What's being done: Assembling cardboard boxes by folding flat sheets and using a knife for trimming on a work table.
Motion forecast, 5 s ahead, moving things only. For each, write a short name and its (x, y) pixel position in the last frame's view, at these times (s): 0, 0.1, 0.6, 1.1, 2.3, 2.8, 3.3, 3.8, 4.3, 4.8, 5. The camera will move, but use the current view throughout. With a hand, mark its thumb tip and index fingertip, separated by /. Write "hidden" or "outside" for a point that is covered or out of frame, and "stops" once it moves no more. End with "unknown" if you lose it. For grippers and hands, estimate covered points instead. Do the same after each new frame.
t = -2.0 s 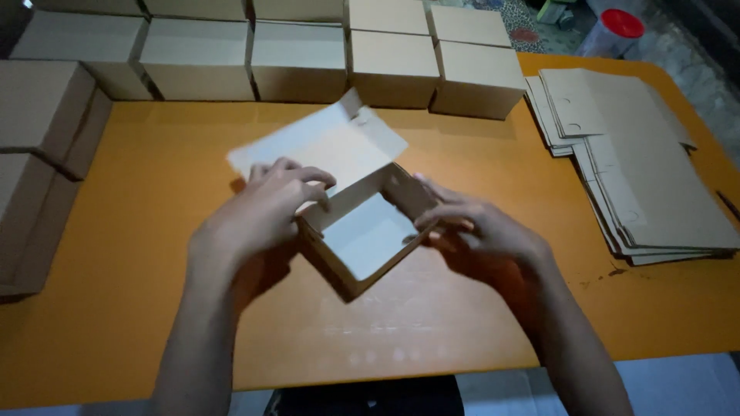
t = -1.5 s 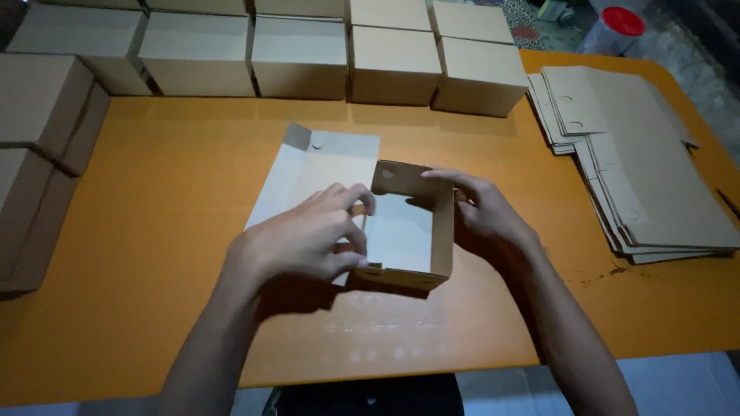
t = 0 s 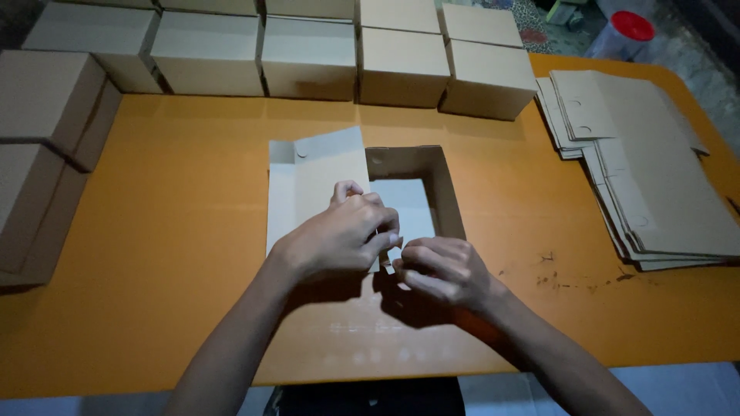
brown cardboard box with hinged lid: (368, 208) (369, 208) (369, 205) (369, 205) (373, 201) (386, 186) (421, 197) (404, 186) (411, 164) (408, 155) (410, 154)
left hand: (396, 239)/(389, 243) (396, 238)/(389, 243) (397, 237)/(389, 244) (397, 234)/(387, 245) (404, 235)/(394, 244) (379, 248)/(384, 239) (372, 233)/(376, 227) (363, 138)/(320, 88) (378, 74)/(352, 58) (373, 62)/(359, 46) (370, 64)/(366, 33)
right hand: (392, 267)/(406, 277) (394, 267)/(406, 277) (396, 266)/(412, 274) (395, 267)/(413, 272) (407, 245)/(410, 233) (422, 230)/(422, 218) (486, 167)/(487, 155) (456, 174)/(460, 154) (477, 91)/(483, 79) (465, 86)/(477, 77) (463, 82)/(476, 80)

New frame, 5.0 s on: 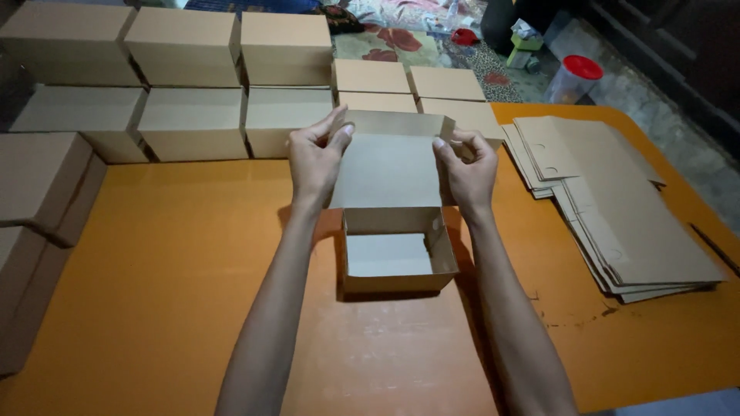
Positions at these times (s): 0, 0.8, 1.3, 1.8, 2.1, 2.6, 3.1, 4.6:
brown cardboard box with hinged lid: (393, 208) (388, 201) (393, 210) (393, 208) (392, 206) (396, 195) (390, 187) (348, 186)
left hand: (349, 130)/(343, 104) (349, 126)/(340, 111) (360, 126)/(349, 118) (357, 125)/(350, 119) (357, 125)/(351, 117) (353, 132)/(363, 110) (341, 146)/(367, 102) (425, 141)/(408, 144)
right hand: (436, 139)/(447, 136) (437, 133)/(444, 130) (439, 129)/(449, 120) (442, 131)/(446, 127) (445, 131)/(448, 124) (445, 122)/(442, 101) (452, 138)/(440, 118) (405, 144)/(404, 131)

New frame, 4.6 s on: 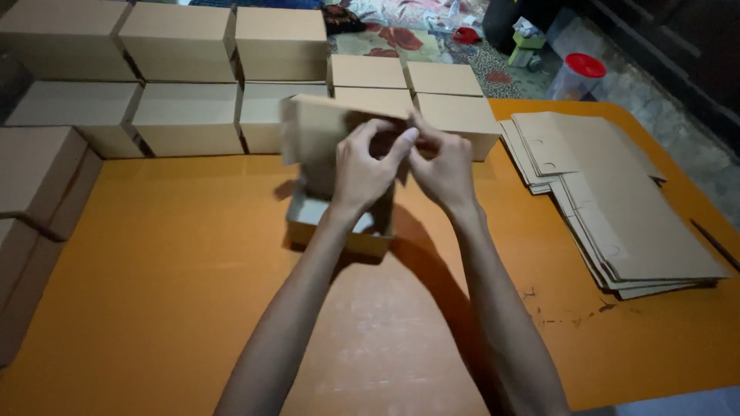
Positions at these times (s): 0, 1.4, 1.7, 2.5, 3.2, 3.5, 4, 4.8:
brown cardboard box with hinged lid: (341, 179) (327, 174) (328, 167) (334, 179) (347, 180) (340, 182) (345, 177) (408, 183)
left hand: (418, 133)/(401, 137) (392, 140)/(390, 138) (387, 140)/(392, 141) (393, 152)/(401, 143) (401, 169)/(409, 178) (400, 148)/(397, 156) (396, 147)/(402, 154) (457, 180)/(454, 177)
right hand: (398, 137)/(398, 124) (401, 133)/(399, 134) (386, 194)/(382, 188) (398, 154)/(408, 148) (403, 183)/(423, 173) (398, 164)/(417, 156) (410, 149)/(413, 138) (453, 122)/(448, 118)

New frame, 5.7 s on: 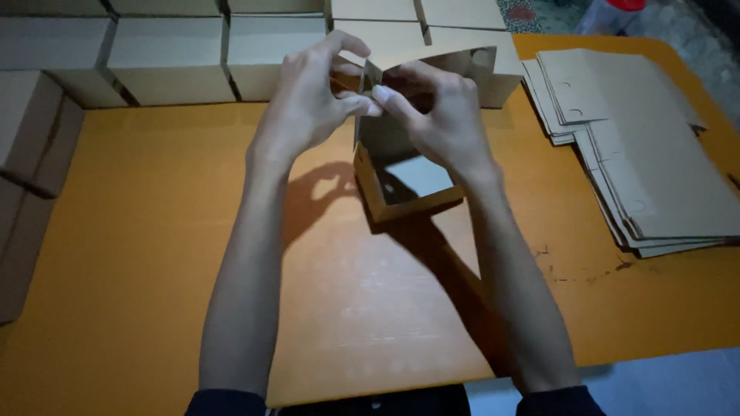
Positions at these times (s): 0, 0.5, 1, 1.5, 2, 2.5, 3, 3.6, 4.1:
brown cardboard box with hinged lid: (416, 136) (417, 131) (418, 130) (423, 133) (432, 131) (436, 139) (444, 140) (454, 127) (428, 177)
left hand: (380, 110)/(369, 59) (376, 68)/(377, 69) (383, 64)/(384, 66) (388, 77)/(388, 81) (385, 73)/(388, 70) (387, 72)/(390, 77) (386, 63)/(389, 72) (388, 116)/(375, 109) (369, 242)/(361, 228)
right hand: (377, 97)/(380, 82) (383, 80)/(379, 77) (386, 80)/(382, 71) (385, 89)/(387, 77) (400, 80)/(394, 76) (394, 81)/(391, 80) (394, 75)/(392, 65) (394, 146)/(388, 121) (374, 242)/(371, 224)

